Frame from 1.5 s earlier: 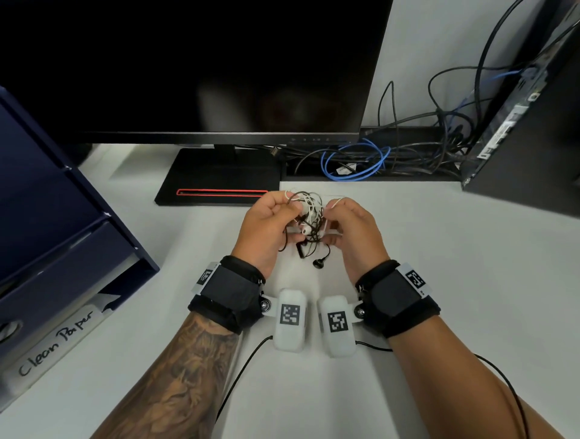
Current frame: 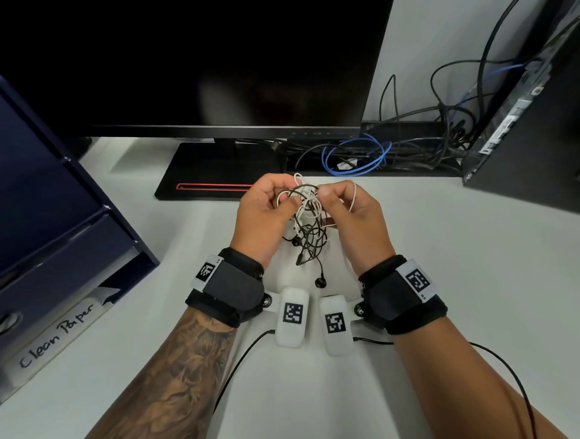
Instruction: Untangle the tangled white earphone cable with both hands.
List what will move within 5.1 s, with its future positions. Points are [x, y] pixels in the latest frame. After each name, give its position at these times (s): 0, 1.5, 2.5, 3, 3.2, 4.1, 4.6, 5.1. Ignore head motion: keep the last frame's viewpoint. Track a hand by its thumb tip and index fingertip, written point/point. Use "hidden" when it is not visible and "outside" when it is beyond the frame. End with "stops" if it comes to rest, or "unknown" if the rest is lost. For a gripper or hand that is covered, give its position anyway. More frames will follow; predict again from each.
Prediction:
left hand: [297, 201]/[300, 187] [281, 186]/[291, 185] [295, 204]/[299, 201] [295, 193]/[302, 190] [290, 190]/[296, 188] [300, 204]/[304, 181] [314, 205]/[319, 181] [319, 206]/[322, 183]
right hand: [321, 187]/[318, 199] [337, 187]/[335, 172] [356, 171]/[350, 183] [334, 189]/[332, 187] [333, 186]/[333, 188] [334, 188]/[333, 195] [334, 186]/[332, 190] [331, 189]/[325, 203]

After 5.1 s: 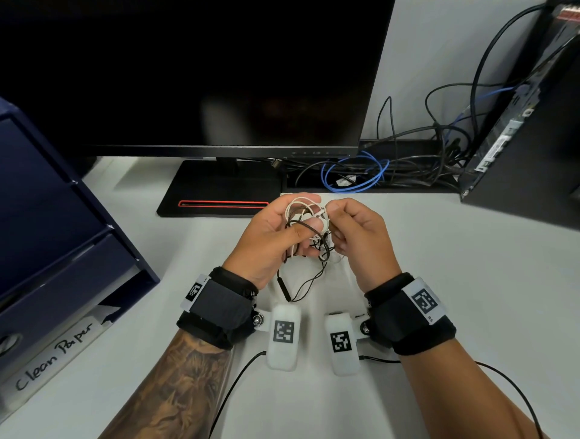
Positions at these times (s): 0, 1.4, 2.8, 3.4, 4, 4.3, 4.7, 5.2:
left hand: [318, 224]/[321, 201] [310, 215]/[311, 203] [305, 221]/[313, 211] [295, 213]/[300, 212] [302, 217]/[300, 211] [301, 214]/[303, 210] [308, 217]/[307, 214] [294, 202]/[300, 196]
right hand: [330, 207]/[324, 221] [320, 211]/[322, 203] [322, 215]/[323, 214] [318, 221]/[318, 219] [320, 218]/[322, 221] [328, 215]/[326, 216] [331, 211]/[331, 210] [313, 222]/[313, 211]

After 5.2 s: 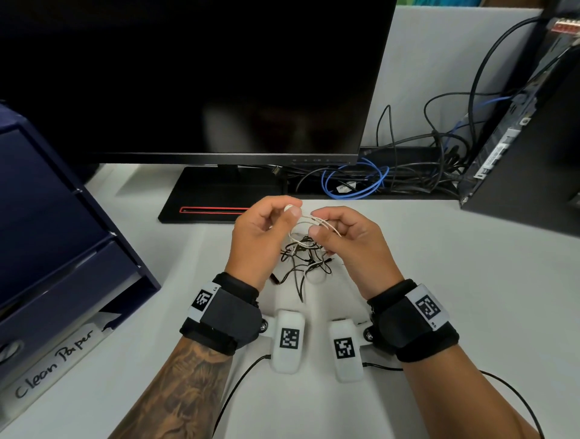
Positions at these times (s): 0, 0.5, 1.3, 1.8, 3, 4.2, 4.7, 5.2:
tangled white and black earphones: [304, 250] [304, 254] [317, 250] [319, 244] [307, 181] [270, 195] [280, 195] [287, 196]
left hand: [295, 209]/[301, 204] [296, 206]/[271, 175] [292, 209]/[293, 201] [297, 202]/[306, 192] [293, 163]/[298, 164] [252, 183]/[257, 178] [269, 187]/[271, 184] [282, 195]/[278, 191]
right hand: [314, 230]/[314, 218] [323, 222]/[311, 219] [339, 205]/[344, 201] [359, 192]/[365, 187] [343, 175]/[343, 168] [352, 216]/[347, 196] [301, 251]/[305, 233] [307, 226]/[308, 228]

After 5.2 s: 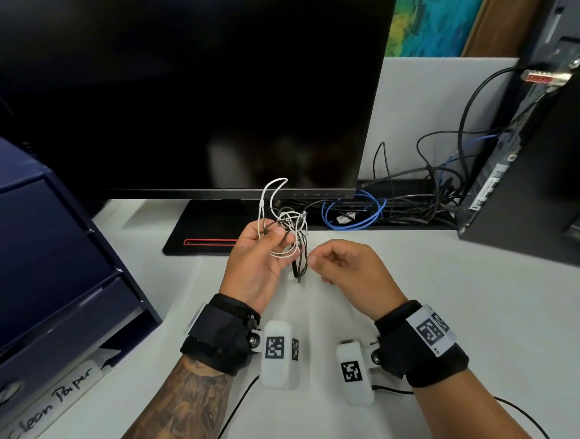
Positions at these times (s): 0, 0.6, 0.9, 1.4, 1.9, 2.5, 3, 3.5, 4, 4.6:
tangled white and black earphones: [287, 230] [287, 234] [310, 239] [313, 239] [285, 235] [303, 258] [323, 254] [344, 259] [320, 258] [327, 243]
left hand: [283, 229]/[279, 226] [275, 231]/[271, 228] [303, 238]/[301, 232] [300, 247]/[299, 248] [253, 230]/[252, 231] [296, 225]/[305, 220] [292, 208]/[300, 199] [289, 191]/[291, 188] [289, 191]/[274, 203] [281, 214]/[260, 225]
right hand: [308, 259]/[308, 261] [330, 241]/[325, 248] [336, 232]/[328, 234] [353, 225]/[345, 226] [374, 218]/[367, 217] [314, 247]/[315, 226] [351, 214]/[348, 210] [381, 196]/[382, 193] [390, 192]/[393, 188] [387, 205]/[386, 208]

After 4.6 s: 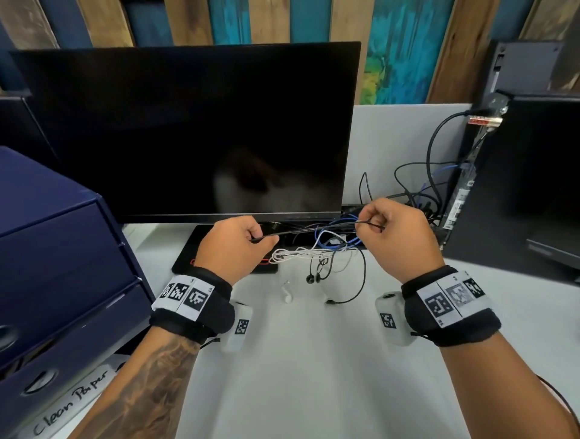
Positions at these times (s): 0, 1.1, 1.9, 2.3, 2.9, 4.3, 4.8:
tangled white and black earphones: [314, 256] [333, 299] [315, 247] [314, 266] [306, 272] [307, 281] [313, 262]
left hand: [276, 232]/[258, 242] [338, 282]/[335, 288] [268, 192]/[275, 197] [261, 191]/[265, 196] [271, 239]/[270, 248] [305, 250]/[303, 264] [292, 244]/[298, 251]
right hand: [363, 223]/[362, 225] [321, 240]/[321, 246] [343, 258]/[340, 277] [336, 274]/[347, 291] [350, 229]/[348, 238] [311, 264]/[311, 269] [326, 252]/[325, 258]

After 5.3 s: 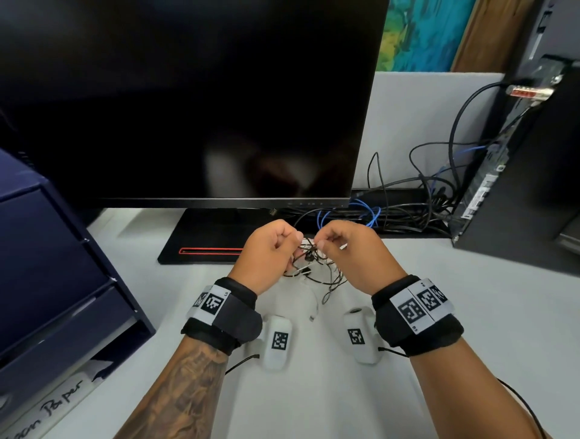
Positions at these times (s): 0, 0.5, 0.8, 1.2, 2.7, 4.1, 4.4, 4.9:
tangled white and black earphones: [312, 261] [312, 255] [315, 262] [313, 256] [296, 273] [301, 268] [296, 271] [288, 265]
left hand: [298, 232]/[299, 244] [290, 227]/[295, 237] [297, 230]/[301, 239] [283, 230]/[284, 241] [276, 232]/[278, 244] [303, 238]/[307, 243] [295, 232]/[300, 239] [273, 236]/[281, 227]
right hand: [320, 240]/[315, 244] [320, 237]/[309, 237] [311, 245]/[303, 243] [329, 222]/[329, 219] [352, 213]/[345, 198] [313, 241]/[299, 228] [307, 239]/[311, 239] [317, 230]/[321, 230]

